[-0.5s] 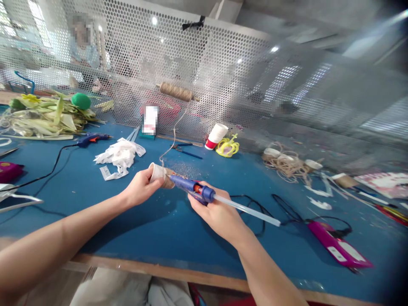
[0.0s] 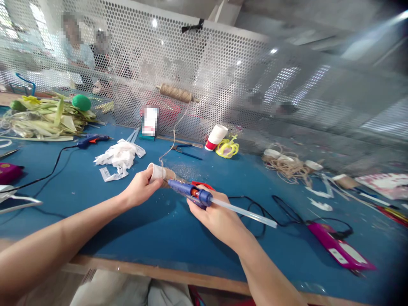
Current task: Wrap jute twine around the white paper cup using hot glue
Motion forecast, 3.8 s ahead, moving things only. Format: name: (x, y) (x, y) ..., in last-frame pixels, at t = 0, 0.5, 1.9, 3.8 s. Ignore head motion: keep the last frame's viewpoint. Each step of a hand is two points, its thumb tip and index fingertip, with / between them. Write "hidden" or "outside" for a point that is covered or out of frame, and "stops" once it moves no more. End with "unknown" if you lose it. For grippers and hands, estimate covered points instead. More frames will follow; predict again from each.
blue hot glue gun: (191, 193) (193, 191) (197, 192) (202, 188)
right hand: (190, 197)/(190, 200) (190, 197)/(191, 198) (192, 197)/(193, 199) (195, 195)/(199, 208)

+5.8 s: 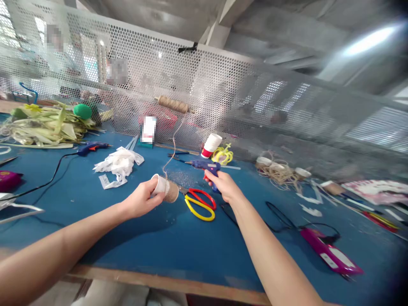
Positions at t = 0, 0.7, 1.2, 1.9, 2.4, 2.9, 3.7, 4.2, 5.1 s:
white paper cup wrapped in twine: (166, 189) (168, 192) (171, 195) (172, 196) (171, 195) (165, 187) (167, 183) (168, 184) (173, 189)
blue hot glue gun: (208, 167) (204, 179) (204, 179) (204, 179) (204, 179) (204, 179) (204, 179) (204, 179) (197, 176)
left hand: (164, 194)/(160, 196) (165, 199)/(163, 200) (168, 199)/(171, 197) (169, 202)/(172, 199) (168, 202)/(170, 200) (163, 182)/(166, 179) (166, 193)/(168, 183) (166, 194)/(167, 186) (178, 193)/(177, 188)
right hand: (202, 169)/(204, 178) (166, 174)/(161, 176) (175, 174)/(177, 174) (174, 175)/(175, 179) (169, 179)/(170, 183) (176, 171)/(173, 176) (169, 190)/(173, 175) (170, 192)/(174, 178) (201, 175)/(204, 180)

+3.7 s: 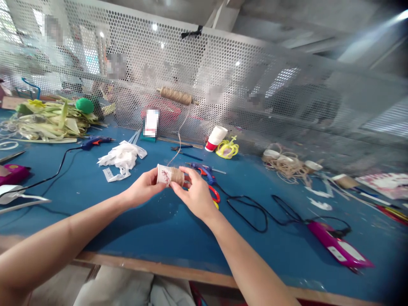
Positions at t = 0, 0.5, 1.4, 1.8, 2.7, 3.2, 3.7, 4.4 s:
white paper cup wrapped in twine: (170, 176) (171, 178) (176, 182) (172, 190) (170, 191) (169, 188) (169, 184) (168, 184)
blue hot glue gun: (204, 171) (204, 171) (200, 169) (200, 170) (209, 169) (215, 176) (205, 181) (204, 185)
left hand: (169, 185)/(171, 176) (169, 187)/(171, 180) (181, 185)/(180, 181) (180, 182)/(172, 191) (176, 185)/(164, 196) (171, 180)/(160, 193) (170, 180)/(159, 192) (167, 178)/(163, 190)
right hand: (172, 183)/(176, 168) (173, 185)/(177, 171) (205, 169)/(208, 174) (201, 169)/(203, 172) (196, 176)/(195, 176) (203, 184)/(204, 187) (195, 192)/(202, 202) (195, 196)/(200, 205)

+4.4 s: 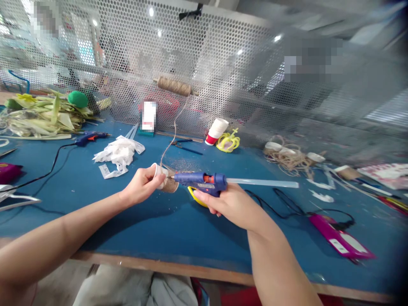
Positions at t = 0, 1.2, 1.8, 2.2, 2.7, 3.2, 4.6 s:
right hand: (194, 192)/(200, 201) (193, 195)/(199, 205) (194, 193)/(195, 197) (195, 192)/(194, 195) (195, 189)/(192, 188) (194, 186)/(196, 195) (193, 196)/(192, 199)

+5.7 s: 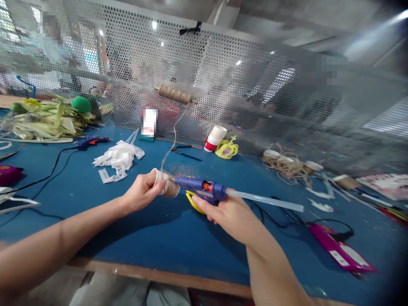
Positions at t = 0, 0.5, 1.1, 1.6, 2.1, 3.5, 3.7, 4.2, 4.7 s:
white paper cup wrapped in twine: (166, 184) (168, 187) (168, 189) (169, 191) (171, 196) (171, 196) (171, 192) (170, 180) (171, 188)
blue hot glue gun: (204, 188) (205, 174) (195, 168) hidden hidden (198, 170) stops
jute twine strand: (175, 139) (175, 139) (175, 139) (178, 140) (186, 144) (179, 141) stops
left hand: (166, 181)/(163, 193) (168, 187)/(159, 198) (168, 190)/(158, 200) (170, 185)/(164, 196) (171, 188)/(167, 199) (168, 192)/(160, 206) (167, 184)/(166, 197) (168, 172)/(171, 174) (175, 187)/(172, 189)
right hand: (194, 198)/(191, 200) (197, 183)/(200, 188) (193, 165)/(198, 173) (173, 164)/(174, 168) (178, 167)/(178, 170) (169, 176)/(171, 182) (179, 166)/(174, 176) (175, 187)/(175, 173) (171, 169)/(168, 175)

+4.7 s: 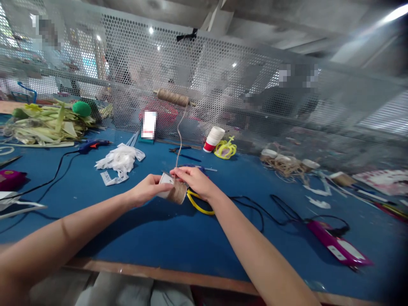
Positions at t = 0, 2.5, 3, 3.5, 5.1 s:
blue hot glue gun: (200, 169) (196, 185) stops
right hand: (172, 170)/(170, 176) (189, 193)/(193, 200) (190, 195)/(196, 204) stops

